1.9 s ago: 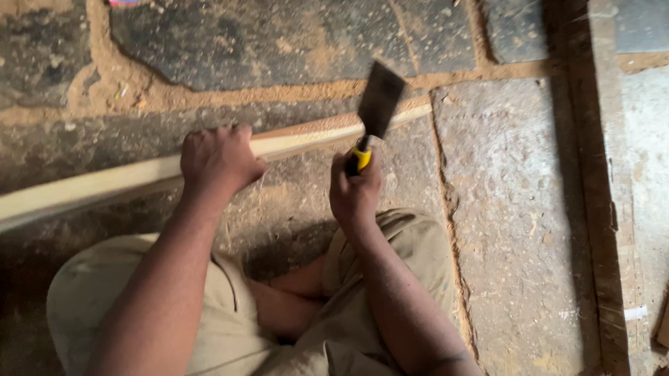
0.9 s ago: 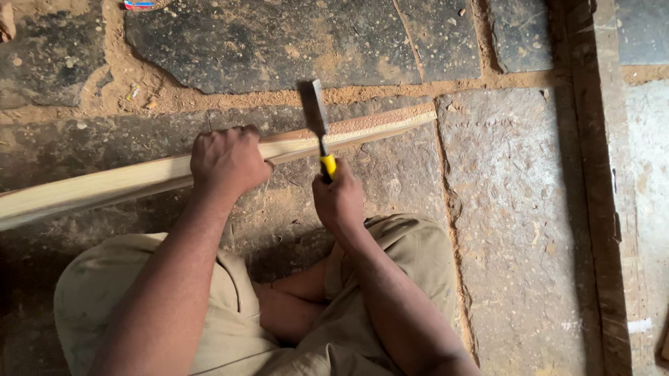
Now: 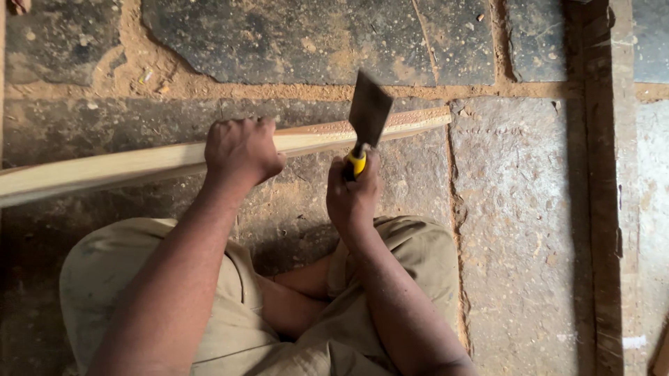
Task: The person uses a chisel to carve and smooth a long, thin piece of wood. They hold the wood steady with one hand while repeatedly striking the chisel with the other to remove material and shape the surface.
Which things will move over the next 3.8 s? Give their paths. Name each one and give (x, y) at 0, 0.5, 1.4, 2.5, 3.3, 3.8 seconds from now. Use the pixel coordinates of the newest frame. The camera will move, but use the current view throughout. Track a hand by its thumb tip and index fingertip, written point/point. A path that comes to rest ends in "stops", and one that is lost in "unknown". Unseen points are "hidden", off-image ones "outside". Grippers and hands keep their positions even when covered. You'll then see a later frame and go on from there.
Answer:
wide chisel with yellow and black handle: (363, 140) (318, 145) (367, 137) (370, 144) (365, 153) (369, 186)
left hand: (272, 155)/(258, 139) (268, 155)/(257, 145) (274, 151)/(262, 136) (273, 152)/(260, 138) (259, 153)/(260, 146) (248, 115)/(239, 110)
right hand: (338, 162)/(350, 160) (323, 180)/(332, 172) (343, 164)/(354, 162) (343, 168)/(354, 170) (339, 186)/(345, 176) (318, 200)/(322, 208)

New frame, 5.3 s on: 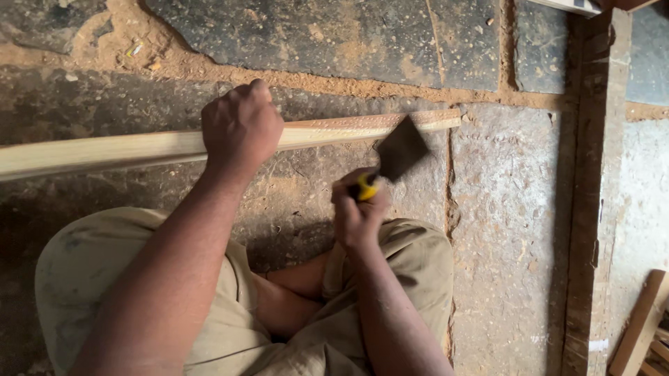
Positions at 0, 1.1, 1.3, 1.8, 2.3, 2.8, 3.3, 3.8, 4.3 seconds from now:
wide chisel with yellow and black handle: (382, 171) (385, 164) (339, 149) (372, 155) (355, 153) (326, 140) (366, 144) (356, 163) (326, 146)
left hand: (257, 104)/(258, 109) (264, 100)/(262, 109) (264, 97)/(264, 104) (267, 106)/(266, 110) (271, 103)/(269, 106) stops
right hand: (338, 185)/(342, 184) (339, 187)/(340, 193) (320, 192)/(329, 189) (330, 190)/(339, 184) (323, 181)/(332, 174) (315, 186)/(321, 182) (322, 175)/(332, 178) (323, 189)/(331, 187) (315, 190)/(321, 186)

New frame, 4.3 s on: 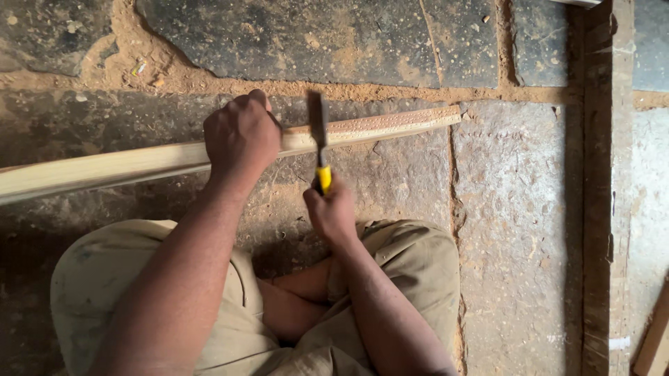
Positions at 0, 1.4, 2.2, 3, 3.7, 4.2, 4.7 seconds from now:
wide chisel with yellow and black handle: (321, 153) (346, 158) (316, 154) (320, 142) (328, 163) (322, 153) (352, 152)
left hand: (265, 113)/(262, 114) (249, 108)/(249, 80) (247, 103)/(249, 79) (254, 105)/(251, 80) (251, 102)/(251, 77) (246, 101)/(248, 75) (252, 101)/(249, 74)

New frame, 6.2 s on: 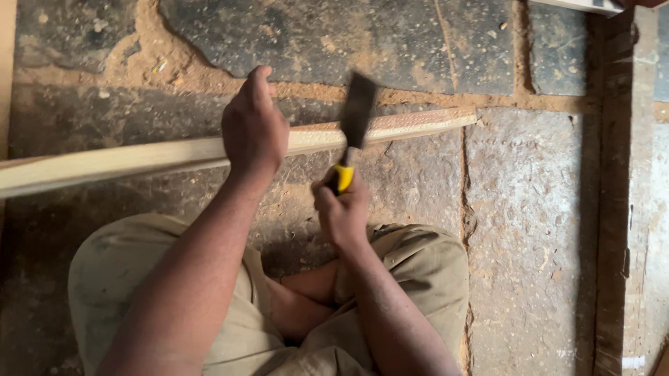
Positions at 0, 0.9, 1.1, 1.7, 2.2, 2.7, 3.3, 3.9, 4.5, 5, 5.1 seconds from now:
wide chisel with yellow and black handle: (350, 147) (352, 161) (328, 142) (328, 162) (316, 142) (342, 146) (309, 140) (353, 158) (320, 143) (355, 160) (327, 165)
left hand: (265, 97)/(262, 69) (253, 99)/(247, 64) (252, 98)/(244, 60) (249, 99)/(244, 63) (250, 97)/(244, 60) (245, 95)/(236, 63) (234, 92)/(228, 58) stops
right hand: (318, 190)/(328, 188) (313, 188)/(316, 184) (308, 185)/(317, 182) (311, 187)/(314, 184) (305, 185)/(313, 183) (312, 184)/(319, 183) (301, 185)/(308, 182) (317, 182)/(324, 181) (305, 189)/(312, 187) (315, 188)/(326, 184) (309, 189)/(313, 187)

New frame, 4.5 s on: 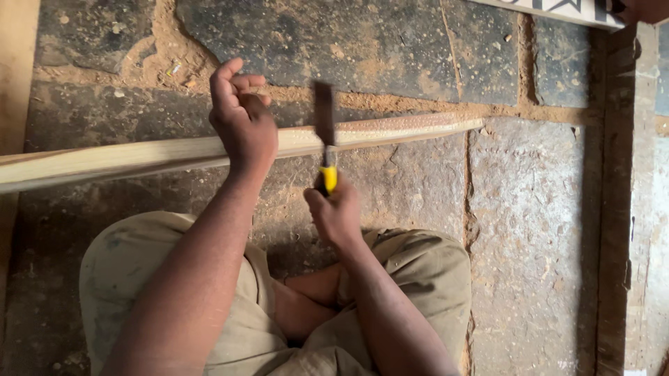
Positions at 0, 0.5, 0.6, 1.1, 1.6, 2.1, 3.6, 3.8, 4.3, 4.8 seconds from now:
wide chisel with yellow and black handle: (328, 149) (363, 166) (335, 170) (336, 153) (371, 159) (372, 168) (394, 144) (389, 138) (459, 138) (373, 168)
long thin pale wooden strip: (238, 146) (238, 149) (240, 148) (241, 147) (242, 149) (243, 152) (241, 160) (247, 150) (278, 162) (274, 159)
left hand: (245, 91)/(242, 62) (246, 98)/(244, 67) (246, 96)/(246, 65) (250, 93)/(251, 64) (250, 98)/(248, 68) (251, 98)/(251, 68) (272, 132)/(249, 102) (215, 176)/(176, 150) (291, 182)/(249, 164) (284, 116)/(266, 125)
right hand: (313, 194)/(319, 191) (323, 193)/(333, 189) (316, 194)/(321, 192) (323, 195)/(331, 194) (333, 193)/(339, 196) (338, 189)/(342, 188) (388, 161)/(392, 153) (393, 167)/(403, 133) (432, 166)/(436, 140) (353, 199)/(361, 203)

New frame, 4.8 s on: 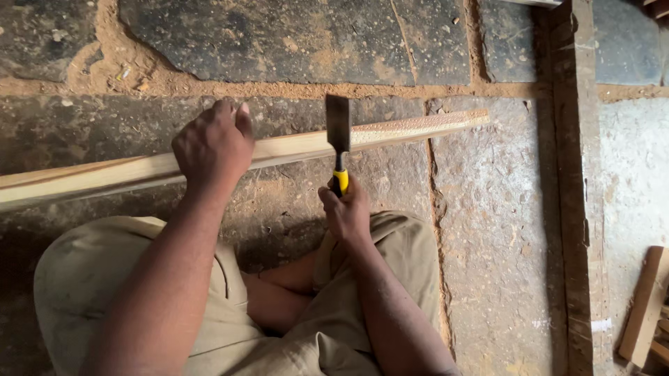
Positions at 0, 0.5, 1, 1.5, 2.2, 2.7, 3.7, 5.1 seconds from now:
wide chisel with yellow and black handle: (340, 156) (368, 158) (368, 165) (333, 150) (351, 158) (356, 147) (361, 149) (365, 140)
long thin pale wooden strip: (238, 157) (249, 157) (247, 159) (245, 157) (247, 156) (245, 155) (251, 158) (251, 150)
right hand: (323, 189)/(332, 192) (339, 184)/(348, 185) (340, 177)/(347, 179) (330, 186)/(337, 178) (340, 180)/(346, 176) (340, 179)/(349, 177) (345, 178)/(358, 171) (342, 167)/(352, 166)

